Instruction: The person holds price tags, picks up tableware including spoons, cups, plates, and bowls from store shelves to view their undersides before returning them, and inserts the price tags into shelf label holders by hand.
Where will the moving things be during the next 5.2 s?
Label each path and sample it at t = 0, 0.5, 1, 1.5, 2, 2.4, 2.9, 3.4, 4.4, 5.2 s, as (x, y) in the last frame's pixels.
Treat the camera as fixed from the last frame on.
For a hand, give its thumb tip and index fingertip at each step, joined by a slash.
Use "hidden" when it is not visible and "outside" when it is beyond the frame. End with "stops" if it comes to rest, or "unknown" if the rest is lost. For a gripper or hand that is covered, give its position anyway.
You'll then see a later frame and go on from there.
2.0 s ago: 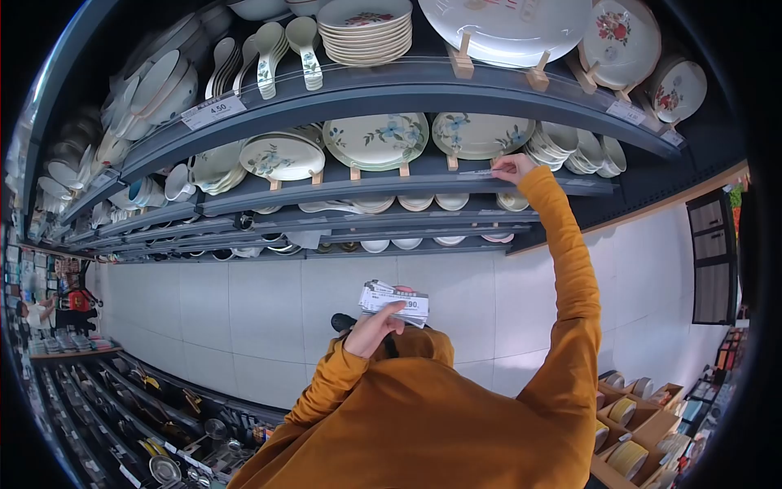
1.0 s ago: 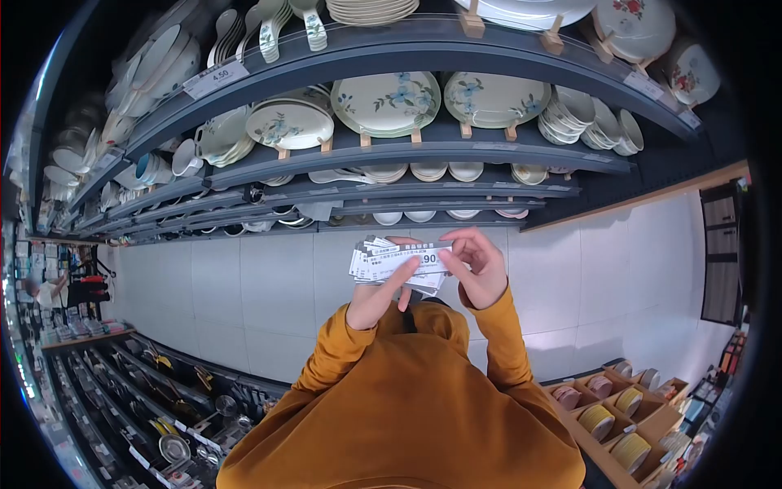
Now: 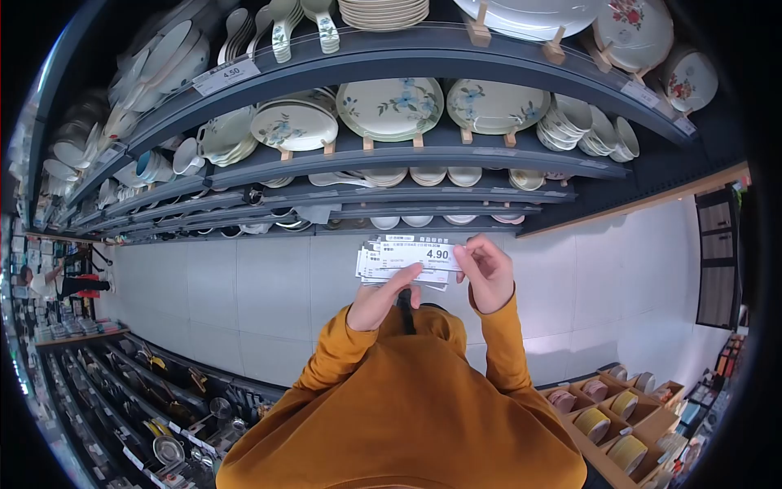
stack of price tags: (402, 265) (396, 269) (380, 267) (317, 259) (218, 244) (192, 252) (189, 243) (199, 245) (194, 229) (169, 222)
4.90 price tag: (418, 254) (411, 262) (389, 263) (323, 256) (221, 243) (194, 252) (191, 242) (202, 245) (197, 228) (172, 218)
cream plate with blue flowers: (295, 126) (295, 126) (295, 126) (295, 126) (295, 126) (293, 133) (301, 156) (297, 161) (286, 151) (290, 130)
left hand: (414, 267)/(421, 260) (404, 272)/(415, 265) (389, 270)/(399, 254) (324, 260)/(336, 245) (220, 246)/(233, 236) (191, 254)/(203, 245) (189, 245)/(200, 237) (199, 246)/(212, 240) (192, 229)/(206, 221) (167, 221)/(180, 210)
right hand: (456, 253)/(460, 260) (439, 262)/(445, 268) (413, 269)/(415, 267) (360, 247)/(361, 242) (273, 117)/(273, 129) (283, 109)/(279, 122) (288, 174)/(296, 172) (282, 182)/(289, 184) (275, 156)/(284, 164) (289, 100)/(285, 116)

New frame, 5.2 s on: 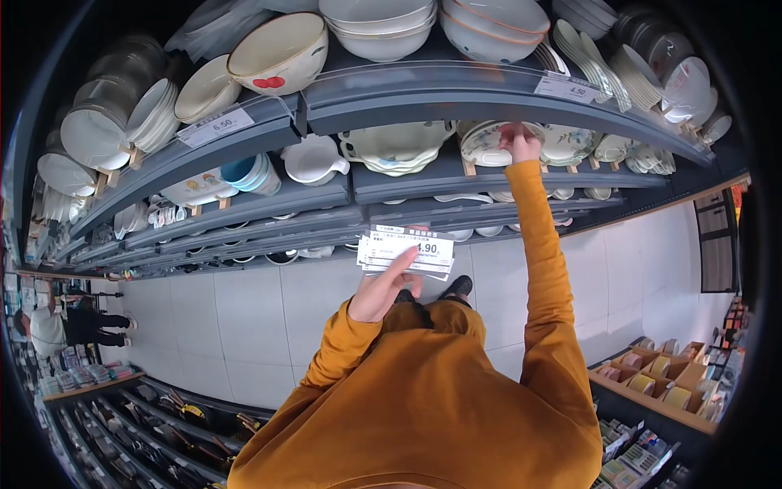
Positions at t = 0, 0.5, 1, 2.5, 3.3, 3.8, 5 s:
stack of price tags: (404, 254) (400, 267) (411, 304) (448, 450) (296, 470) (287, 473) (293, 488)
4.90 price tag: (411, 247) (408, 262) (418, 291) (468, 422) (300, 455) (291, 462) (296, 477)
left hand: (412, 252)/(423, 234) (407, 265)/(417, 246) (421, 298)/(430, 295) (466, 441)/(471, 425) (296, 467)/(306, 457) (288, 471)/(299, 464) (296, 486)/(303, 480)
right hand: (516, 116)/(499, 129) (510, 145)/(497, 147) (448, 294)/(455, 292) (503, 419)/(518, 390) (341, 465)/(345, 454) (325, 474)/(333, 468) (334, 486)/(334, 481)

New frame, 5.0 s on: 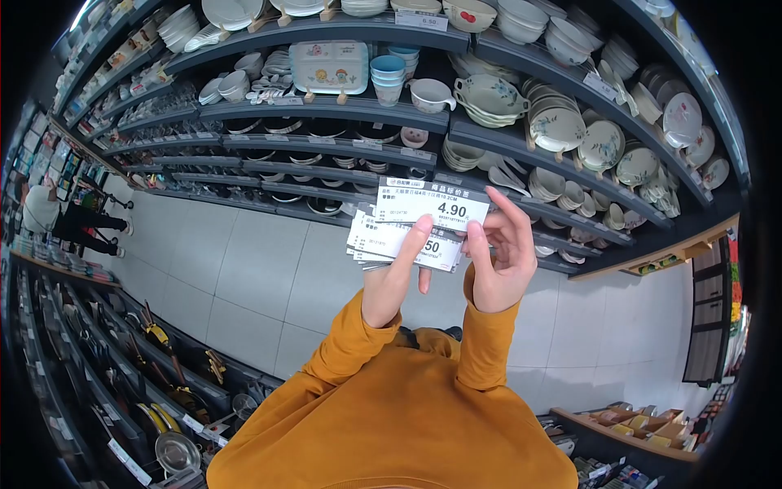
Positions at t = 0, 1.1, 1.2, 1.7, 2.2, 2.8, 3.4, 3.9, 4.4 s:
stack of price tags: (403, 244) (400, 245) (402, 244) (412, 239) (491, 234) (625, 206) (646, 189) (647, 184) (653, 201)
4.90 price tag: (431, 205) (427, 206) (430, 205) (440, 204) (517, 210) (631, 187) (651, 171) (651, 167) (656, 186)
small white dish with red flowers: (648, 98) (648, 98) (648, 98) (648, 98) (648, 98) (648, 98) (642, 88) (669, 147) (677, 179)
left hand: (424, 221)/(432, 219) (419, 221)/(429, 221) (421, 220)/(431, 220) (433, 220)/(440, 216) (508, 220)/(511, 219) (632, 195)/(630, 197) (653, 180)/(649, 178) (653, 175)/(649, 176) (657, 192)/(654, 191)

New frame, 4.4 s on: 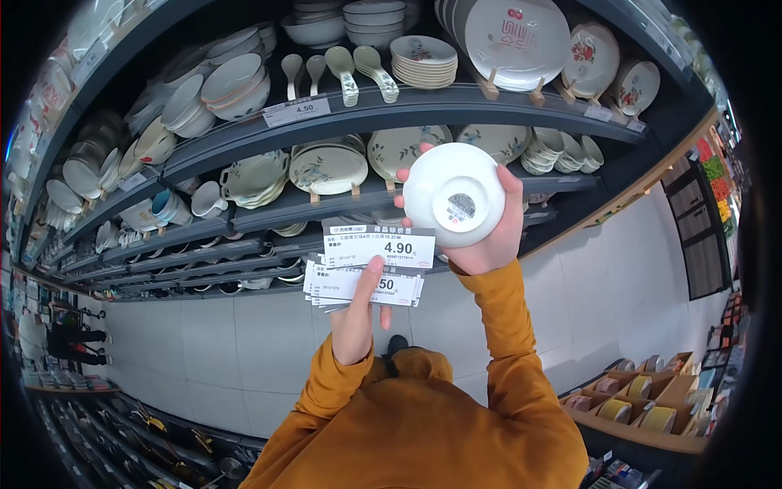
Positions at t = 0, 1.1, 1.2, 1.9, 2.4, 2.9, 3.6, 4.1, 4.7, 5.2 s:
stack of price tags: (363, 285) (389, 291) (381, 289) (361, 279) (368, 259) (361, 272) (375, 272) (380, 274) (381, 279) (376, 290)
4.90 price tag: (379, 247) (409, 256) (402, 252) (379, 242) (379, 227) (420, 78) (434, 75) (432, 93) (429, 100) (429, 100)
small white dish with red flowers: (453, 194) (499, 210) (489, 158) (410, 42) (422, 46) stops
left hand: (374, 262)/(382, 253) (402, 268)/(411, 263) (396, 268)/(405, 262) (374, 261)/(383, 254) (382, 239)/(389, 238) (370, 255)/(380, 255) (383, 255)/(393, 255) (388, 259)/(398, 255) (394, 278)/(397, 249) (395, 296)/(386, 258)
right hand: (506, 162)/(423, 147) (548, 234)/(535, 160) (490, 169)/(509, 106) (384, 57)/(415, 26) (414, 222)/(406, 213) (447, 76)/(444, 68) (459, 78)/(453, 71) (468, 89)/(457, 78) (416, 273)/(415, 243) (411, 285)/(410, 258)

